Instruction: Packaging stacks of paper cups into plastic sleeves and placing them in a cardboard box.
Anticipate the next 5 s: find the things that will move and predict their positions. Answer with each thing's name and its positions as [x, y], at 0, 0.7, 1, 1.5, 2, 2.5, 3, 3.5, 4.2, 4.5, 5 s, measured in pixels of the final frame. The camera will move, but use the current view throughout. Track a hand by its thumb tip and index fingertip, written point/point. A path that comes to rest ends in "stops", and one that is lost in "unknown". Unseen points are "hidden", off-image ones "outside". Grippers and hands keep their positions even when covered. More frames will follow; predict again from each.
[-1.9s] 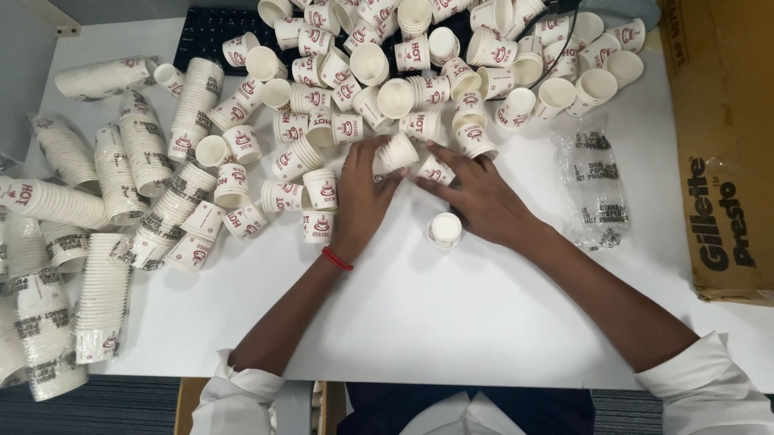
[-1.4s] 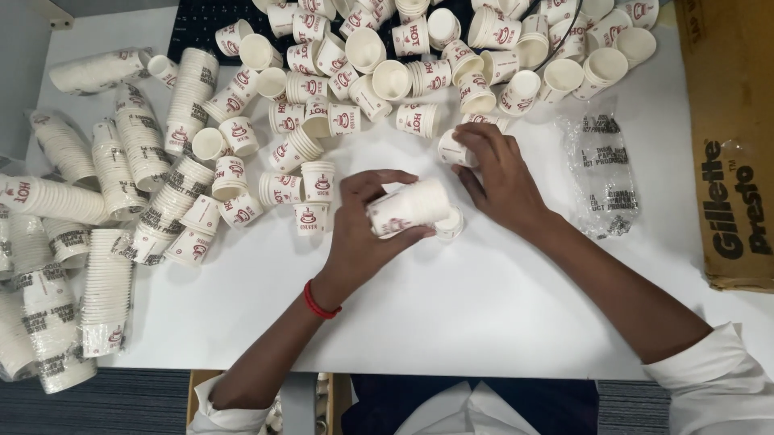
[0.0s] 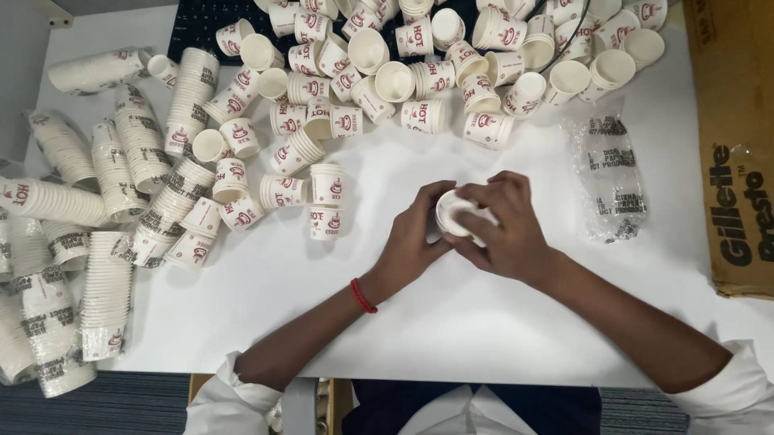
short stack of paper cups: [394, 82] [391, 73] [404, 121] [433, 161] [457, 174] [491, 139] [492, 147] [474, 214] hidden hidden hidden
white paper cup with red print: [346, 121] [356, 109] [360, 104] [378, 132] [387, 139] [396, 145] [469, 223] hidden hidden hidden hidden
nested paper cups marked HOT: [423, 116] [423, 116] [439, 133] [454, 147] [454, 147] [454, 147] [454, 147] [454, 147] [406, 159] [389, 164] [398, 173]
white paper cup with red print: [327, 184] [308, 136] [308, 147] stops
white paper cup marked HOT: hidden hidden hidden hidden hidden hidden hidden hidden [352, 144] [366, 132] [378, 130]
left hand: [464, 238]/[450, 184] [388, 101]/[392, 75] [397, 146]/[396, 126] [429, 189]/[431, 150] [448, 211]/[447, 172] [406, 157]/[393, 134] [484, 252]/[476, 203] [479, 251]/[474, 198] [402, 200]/[421, 171] [409, 190]/[405, 153] [409, 176]/[395, 158]
right hand: [455, 232]/[466, 212] [482, 173]/[478, 165] [473, 179]/[474, 165] [464, 195]/[465, 137] [465, 194]/[470, 149] [491, 153]/[500, 122] [506, 143]/[514, 124] [458, 232]/[463, 202] [457, 243]/[461, 205] [450, 239]/[456, 185] [446, 237]/[452, 198]

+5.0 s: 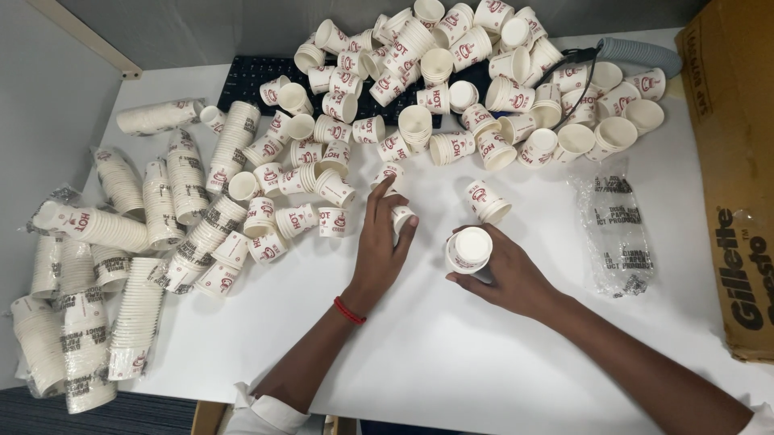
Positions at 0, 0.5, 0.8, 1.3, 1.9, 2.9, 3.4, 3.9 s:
nested paper cups marked HOT: [403, 220] [410, 228] [414, 232] [398, 216] [455, 257] hidden hidden hidden
nested paper cups with red print: [487, 202] [487, 202] [487, 202] [487, 202] [487, 202] [528, 215] [465, 257] hidden
white paper cup marked HOT: [389, 179] [387, 222] stops
left hand: [417, 220]/[404, 203] [423, 226]/[418, 210] [440, 248]/[419, 211] [416, 224]/[410, 193] [480, 285]/[469, 240] [483, 290]/[476, 236] [480, 288]/[476, 230] [466, 279]/[470, 222]
right hand: [450, 279]/[456, 242] [450, 278]/[456, 243] [449, 279]/[454, 244] [449, 280]/[456, 244] [480, 269]/[474, 232] [518, 234]/[559, 181] [460, 286]/[467, 251] [581, 295]/[592, 255]

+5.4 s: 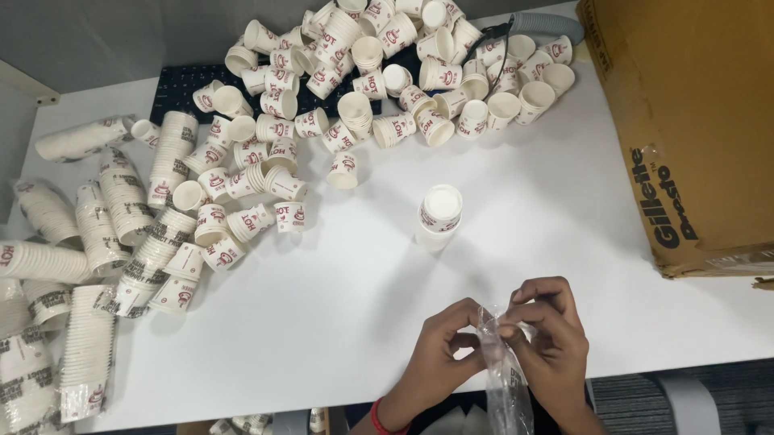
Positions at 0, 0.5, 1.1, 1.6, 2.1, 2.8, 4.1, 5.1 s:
tall stack of paper cups: [439, 216] [439, 216] [439, 216] [439, 216] [439, 216] [439, 216] [451, 240] [469, 300]
clear printed plastic sleeve: [503, 372] [454, 345] [449, 369] [496, 363] [451, 364] [434, 148] [446, 236] [465, 291]
left hand: [497, 351]/[496, 330] [447, 338]/[428, 301] [448, 314]/[457, 271] [466, 330]/[445, 284] [439, 329]/[440, 309] [400, 213]/[402, 192] [484, 312]/[476, 312] [500, 343]/[470, 306]
right hand: [499, 327]/[504, 317] [503, 320]/[498, 291] [489, 312]/[484, 302] [478, 311]/[467, 307] [472, 315]/[463, 299] [456, 212]/[448, 194] [498, 265]/[515, 270] [477, 326]/[486, 320]

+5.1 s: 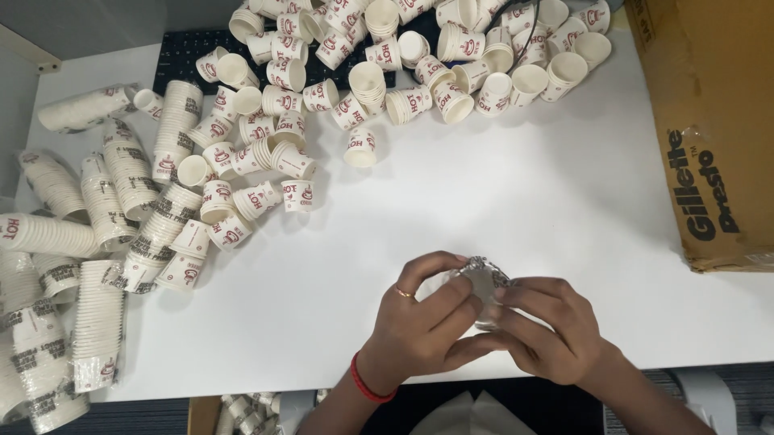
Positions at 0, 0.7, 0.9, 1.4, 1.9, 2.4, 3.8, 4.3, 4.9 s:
tall stack of paper cups: [481, 291] [362, 243] hidden hidden hidden hidden hidden hidden hidden
clear printed plastic sleeve: [481, 288] [361, 240] hidden hidden hidden hidden hidden hidden hidden
stack of red-printed paper cups: [253, 157] [253, 157] [253, 157] [253, 157] [279, 131] [444, 160] [427, 192] stops
white paper cup with red print: [293, 161] [293, 161] [293, 161] [293, 161] [352, 164] [413, 167] [391, 181] [422, 191] [435, 204]
left hand: [513, 339]/[483, 298] [388, 269]/[407, 238] [294, 317]/[304, 276] [330, 262]/[330, 209] [354, 158]/[349, 114] [422, 193]/[444, 165] [412, 192]/[381, 162] [434, 224]/[414, 184] [430, 216]/[429, 172]
right hand: [488, 318]/[498, 312] [467, 305]/[460, 279] [474, 299]/[469, 268] [469, 274]/[451, 243] [436, 238]/[424, 208] [449, 171]/[445, 142] [428, 230]/[439, 200] [434, 225]/[449, 176] [431, 239]/[421, 180]

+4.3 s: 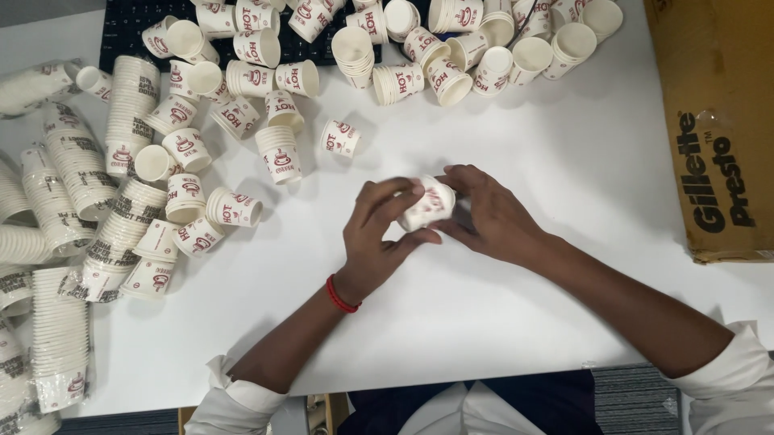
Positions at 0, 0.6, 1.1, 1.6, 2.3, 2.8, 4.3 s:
white paper cup with red print: [426, 203] [439, 212] hidden hidden hidden hidden hidden
white paper cup marked HOT: [340, 138] [340, 138] [340, 138] [349, 100] [403, 212] hidden hidden
white paper cup with red print: [492, 70] [492, 70] [492, 70] [492, 70] [492, 70] [492, 70] [484, 119]
white paper cup with red logo: [530, 60] [530, 60] [530, 60] [530, 60] [530, 60] hidden [512, 138]
left hand: [439, 233]/[416, 191] [433, 220]/[430, 171] [364, 157]/[346, 115] [362, 116]/[344, 72] [453, 212]/[432, 174] [462, 215]/[442, 181] [462, 221]/[444, 178]
right hand: [437, 227]/[452, 174] [435, 245]/[423, 184] [432, 235]/[423, 182] [430, 234]/[419, 186] [459, 212]/[448, 132] [504, 88]/[518, 46] [482, 141]/[482, 103]

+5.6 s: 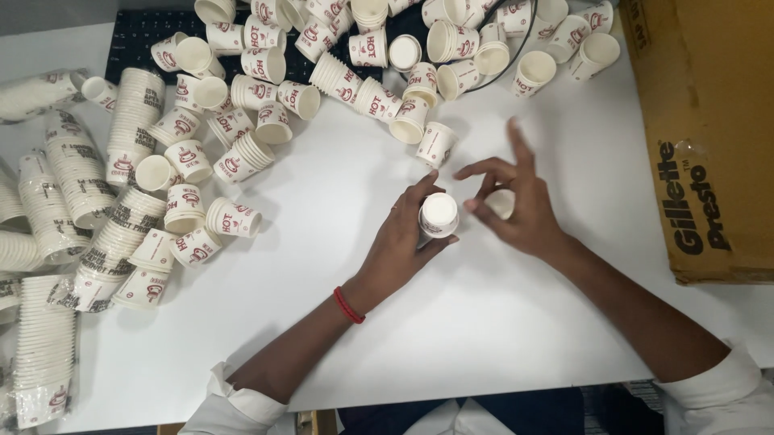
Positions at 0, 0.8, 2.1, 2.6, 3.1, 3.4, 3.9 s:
white paper cup with red logo: [499, 204] [477, 205] [486, 182] [487, 186] [442, 210] stops
left hand: [457, 241]/[433, 168] [457, 233]/[432, 171] [459, 235]/[437, 175] [458, 239]/[432, 172] [454, 240]/[431, 173] [454, 241]/[431, 173] [370, 205]/[382, 160]
right hand: [461, 216]/[463, 174] [483, 191]/[467, 157] [502, 173]/[495, 157] [482, 201]/[491, 164] [446, 237]/[441, 205] [448, 230]/[452, 182] [449, 229]/[449, 183]

